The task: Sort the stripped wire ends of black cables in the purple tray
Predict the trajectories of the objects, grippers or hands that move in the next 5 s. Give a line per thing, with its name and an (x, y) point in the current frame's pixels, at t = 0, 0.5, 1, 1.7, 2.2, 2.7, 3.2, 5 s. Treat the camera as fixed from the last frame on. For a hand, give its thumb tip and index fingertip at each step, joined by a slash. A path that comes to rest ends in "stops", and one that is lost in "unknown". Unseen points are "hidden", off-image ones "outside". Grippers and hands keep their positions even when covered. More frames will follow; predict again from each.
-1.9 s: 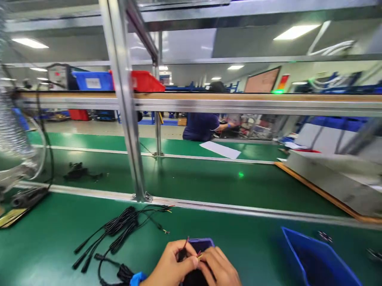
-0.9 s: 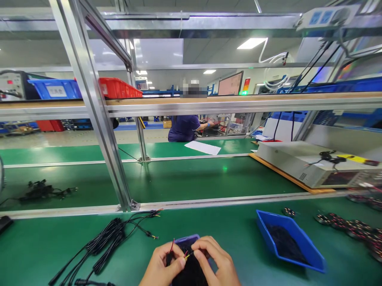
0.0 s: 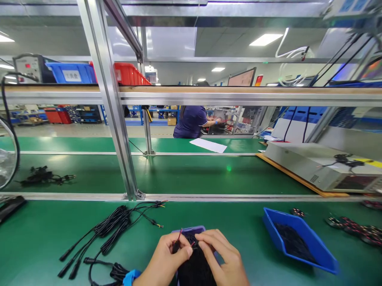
left hand: (196, 243)/(188, 253) (194, 243)/(188, 252) (194, 245)/(188, 253) (196, 245)/(189, 254) (197, 246)/(190, 255) (197, 245)/(191, 255) (199, 247)/(192, 258) (191, 256)/(192, 256)
right hand: (201, 237)/(193, 237) (201, 238)/(194, 240) (202, 241)/(195, 239) (203, 238)/(196, 237) (201, 241)/(192, 241) (204, 236)/(195, 233) (199, 244)/(188, 244) (185, 253)/(181, 265)

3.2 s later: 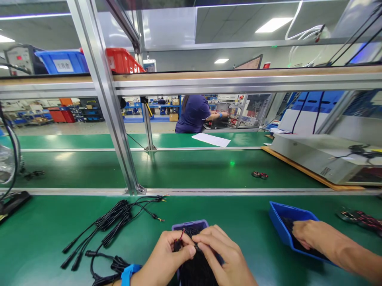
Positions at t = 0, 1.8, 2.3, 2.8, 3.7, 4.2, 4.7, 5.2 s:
black cable bundle with stripped ends: (118, 265) (118, 265) (116, 260) (119, 264) (124, 259) stops
left hand: (200, 242)/(194, 253) (191, 251)/(193, 251) (193, 245)/(184, 248) (188, 237)/(183, 240) (195, 249)/(188, 247) (192, 254)/(189, 252) (195, 252)/(190, 251) (197, 253)/(190, 257)
right hand: (201, 238)/(189, 239) (186, 248)/(182, 260) unknown

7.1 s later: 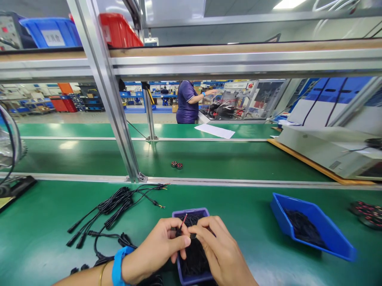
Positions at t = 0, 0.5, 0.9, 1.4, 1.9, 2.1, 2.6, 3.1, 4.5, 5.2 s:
left hand: (195, 238)/(187, 238) (194, 244)/(186, 231) (189, 256)/(183, 243) (189, 220)/(187, 229) (192, 235)/(186, 239) (191, 237)/(187, 242) (190, 239)/(186, 243) (194, 229)/(188, 238) (197, 236)/(190, 244) (192, 240)/(189, 244)
right hand: (202, 231)/(188, 232) (194, 238)/(188, 246) (194, 257)/(194, 265) (197, 224)/(192, 231) (203, 227)/(198, 232) (201, 227)/(196, 233) (201, 227)/(197, 232) (200, 230)/(192, 226) (206, 225)/(197, 218) (200, 236)/(191, 228)

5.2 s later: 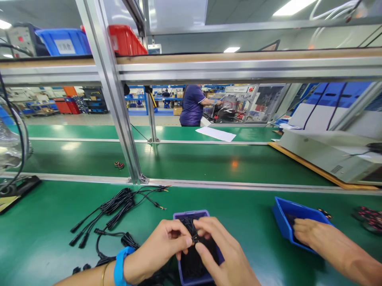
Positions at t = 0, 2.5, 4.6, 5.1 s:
black cable bundle with stripped ends: (128, 240) (124, 265) (122, 175) (122, 175)
black cable bundle with stripped ends: (119, 204) (119, 204) (124, 221) (116, 229)
left hand: (194, 242)/(190, 246) (113, 192)/(120, 197) (116, 237)/(120, 218) unknown

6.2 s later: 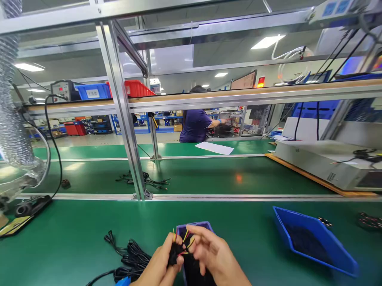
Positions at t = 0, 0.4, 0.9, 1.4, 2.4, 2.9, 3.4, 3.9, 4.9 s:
black cable bundle with stripped ends: (136, 257) (135, 256) (132, 251) (136, 250) (140, 248) (139, 249) (138, 248) stops
left hand: (186, 257)/(185, 252) (198, 247)/(200, 238) (195, 231)/(191, 236) (202, 233)/(195, 243) (200, 236)/(192, 244) (201, 238)/(193, 245) stops
right hand: (193, 249)/(183, 233) (203, 228)/(196, 233) (198, 249)/(194, 249) (204, 241)/(199, 248) (211, 235)/(202, 239) (212, 237)/(203, 242) unknown

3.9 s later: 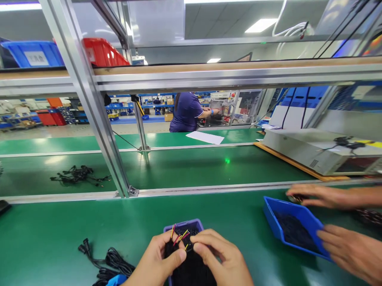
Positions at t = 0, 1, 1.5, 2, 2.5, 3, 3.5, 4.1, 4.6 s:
black cable bundle with stripped ends: (115, 261) (114, 262) (112, 262) (112, 263) (112, 263) (111, 266) (108, 265) (108, 262) (113, 261)
left hand: (189, 249)/(181, 254) (190, 248)/(181, 255) (191, 249)/(181, 253) (185, 246)/(181, 247) (189, 258)/(181, 250) (190, 257)/(180, 252) (178, 238)/(184, 253) (185, 245)/(182, 249) (185, 242)/(180, 250)
right hand: (195, 239)/(188, 238) (197, 239)/(190, 238) (192, 241)/(187, 243) (190, 247)/(182, 246) (192, 255)/(185, 259) (195, 252)/(184, 246) unknown

